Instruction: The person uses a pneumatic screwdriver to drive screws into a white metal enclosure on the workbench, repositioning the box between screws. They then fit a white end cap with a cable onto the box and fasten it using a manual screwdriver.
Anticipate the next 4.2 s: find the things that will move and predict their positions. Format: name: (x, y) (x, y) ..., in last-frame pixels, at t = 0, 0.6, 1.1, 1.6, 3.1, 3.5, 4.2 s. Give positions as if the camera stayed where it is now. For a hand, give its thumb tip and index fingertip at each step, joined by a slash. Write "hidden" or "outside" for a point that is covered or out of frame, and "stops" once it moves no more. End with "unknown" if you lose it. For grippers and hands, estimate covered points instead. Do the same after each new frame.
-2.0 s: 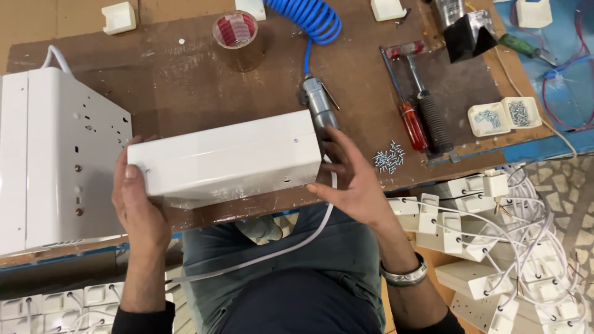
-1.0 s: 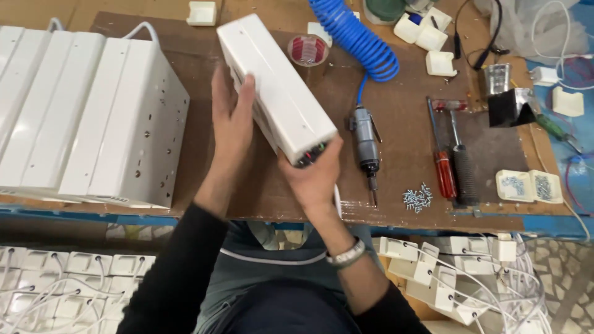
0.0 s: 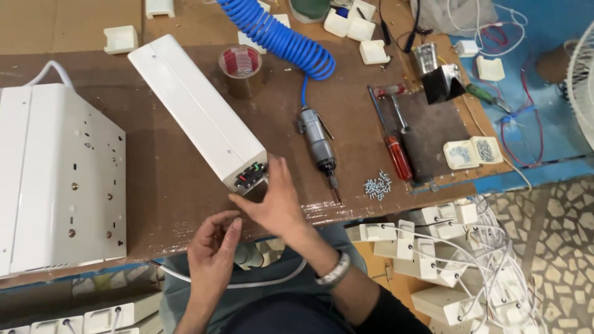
white metal enclosure with cable: (199, 113) (204, 132) stops
white plastic end cap: (374, 52) (371, 52) (303, 245) (280, 248) (273, 246) (273, 246) (265, 241)
left hand: (236, 225)/(235, 216) (240, 233)/(229, 216) (292, 259)/(293, 227) (281, 251)/(286, 239) (279, 249)/(282, 233) (281, 249)/(284, 235) (274, 243)/(274, 230)
right hand: (234, 194)/(268, 150) (356, 74)/(359, 64) (321, 244)/(312, 227) (389, 172)/(391, 165) (348, 160)/(345, 151) (342, 151)/(339, 143) (288, 228)/(288, 221)

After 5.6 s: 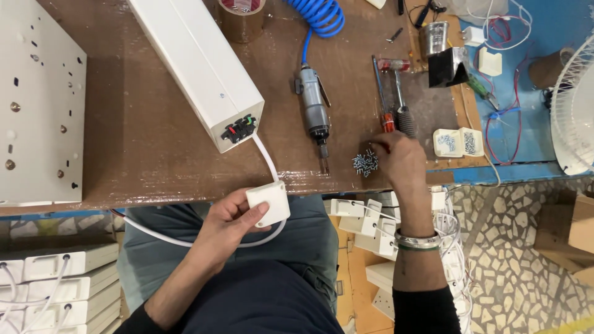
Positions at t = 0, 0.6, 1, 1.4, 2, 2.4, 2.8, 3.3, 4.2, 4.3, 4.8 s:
white plastic end cap: (268, 203) (266, 202) (248, 182) (241, 178) (243, 189) (248, 201) (250, 197) (233, 174) (233, 164) (236, 165) (247, 139)
red-handled manual screwdriver: (387, 121) (387, 121) (387, 121) (387, 121) (387, 121) (387, 121) (387, 121) (374, 135) (342, 221) (340, 221) (336, 216)
small silver screw: hidden hidden (261, 199) (248, 201) hidden hidden hidden hidden hidden hidden hidden
left hand: (263, 206)/(271, 199) (255, 200)/(266, 197) (239, 189)/(249, 185) (235, 190)/(243, 185) (230, 195)/(241, 190) (222, 191)/(256, 199) (229, 191)/(257, 196) (213, 175)/(235, 172) (220, 168)/(228, 164) (223, 168)/(230, 163) (237, 148)/(235, 143)
right hand: (373, 145)/(373, 138) (365, 145)/(374, 141) (265, 206)/(266, 197) (252, 206)/(253, 195) (266, 183)/(268, 162) (260, 198)/(261, 175) (370, 126)/(387, 111) (376, 142)/(376, 131) (334, 227)/(335, 204) (334, 227)/(334, 204) (331, 222)/(332, 200)

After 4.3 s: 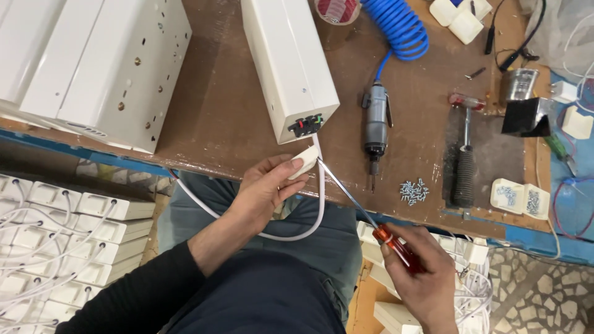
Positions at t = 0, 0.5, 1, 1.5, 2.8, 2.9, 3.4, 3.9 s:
white plastic end cap: (304, 161) (323, 140) (320, 128) (321, 127) (317, 127) stops
red-handled manual screwdriver: (394, 244) (390, 237) (386, 231) (384, 230) (372, 231) (371, 228) (375, 239) (378, 233)
left hand: (295, 162)/(298, 159) (314, 147)/(309, 141) (322, 134)/(315, 138) (325, 132)/(317, 138) (311, 133)/(311, 138) (311, 134)/(311, 139) (305, 134)/(314, 139) (305, 136)/(310, 139)
right hand: (386, 248)/(391, 225) (382, 242)/(389, 221) (379, 233)/(386, 212) (379, 232)/(385, 214) (375, 227)/(363, 229) (377, 228)/(367, 230) (381, 225)/(361, 235) (364, 228)/(381, 218)

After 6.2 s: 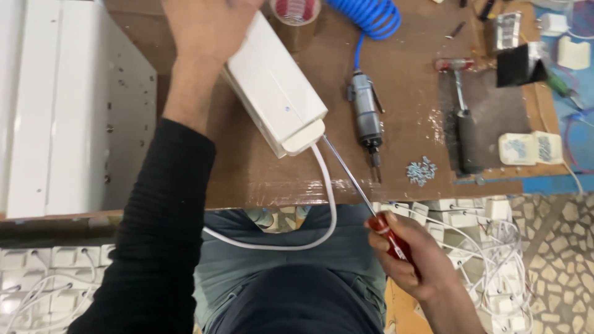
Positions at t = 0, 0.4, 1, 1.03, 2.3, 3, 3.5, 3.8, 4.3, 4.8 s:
white metal enclosure with cable: (265, 79) (247, 64) (250, 78) stops
red-handled manual screwdriver: (388, 238) (394, 226) (458, 232) (458, 234) (459, 239) (448, 236) (378, 257) (360, 253) (361, 252) (355, 242)
small silver screw: hidden hidden hidden hidden hidden hidden (310, 182) (278, 180) (279, 180) hidden
left hand: outside outside (421, 195)/(422, 188) (421, 194)/(420, 188) (443, 104)/(443, 103) (401, 158)/(403, 158) (300, 184)/(310, 181) (265, 180)/(276, 178) (271, 179)/(279, 176) (281, 155)/(296, 156)
right hand: (393, 216)/(371, 227) (394, 221)/(379, 221) (453, 219)/(448, 223) (453, 221)/(448, 224) (457, 228)/(449, 231) (439, 226)/(434, 227) (366, 259)/(371, 236) (347, 258)/(349, 235) (348, 252)/(351, 230) (351, 244)/(345, 230)

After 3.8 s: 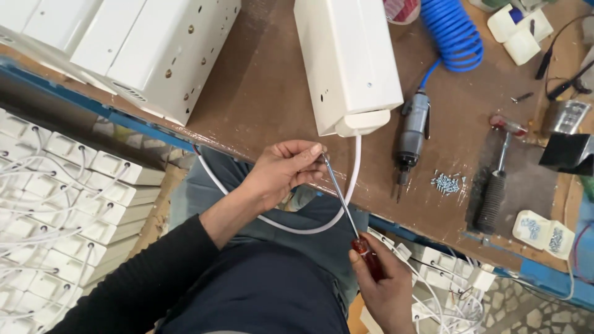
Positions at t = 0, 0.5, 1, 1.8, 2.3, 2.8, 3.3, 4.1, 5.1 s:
red-handled manual screwdriver: (367, 255) (370, 253) (366, 243) (379, 242) (381, 243) (371, 253) (368, 251) (368, 256) (392, 284)
left hand: (313, 148)/(322, 152) (319, 150)/(326, 151) (344, 130)/(352, 139) (361, 126)/(354, 134) (364, 130)/(356, 134) (348, 164)/(360, 164) (356, 166)/(359, 171) (351, 176)/(358, 169) (387, 167)/(393, 172)
right hand: (352, 254)/(362, 235) (357, 249)/(369, 230) (362, 243)/(359, 229) (370, 243)/(382, 228) (373, 244)/(379, 231) (385, 236)/(364, 236) (365, 259)/(367, 251) (359, 256)/(364, 247) (382, 281)/(390, 273)

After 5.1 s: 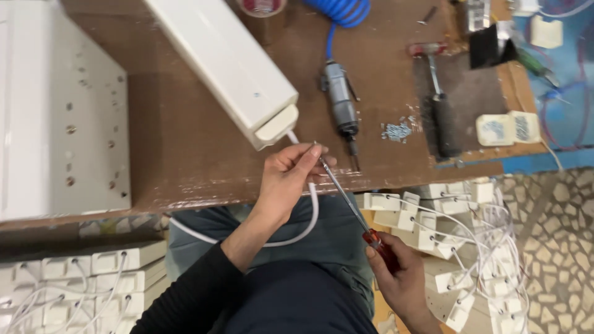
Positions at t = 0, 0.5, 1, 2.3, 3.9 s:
red-handled manual screwdriver: (380, 248) (411, 246) (379, 240) (348, 231) (335, 230)
small silver screw: hidden hidden (312, 153) (270, 142) hidden
left hand: (315, 151)/(325, 151) (402, 121)/(393, 118) (304, 149)/(312, 154) (255, 139)/(273, 136) (281, 161)/(297, 155)
right hand: (369, 251)/(375, 238) (404, 245)/(403, 233) (366, 242)/(375, 227) (338, 234)/(340, 219) (335, 212)/(316, 223)

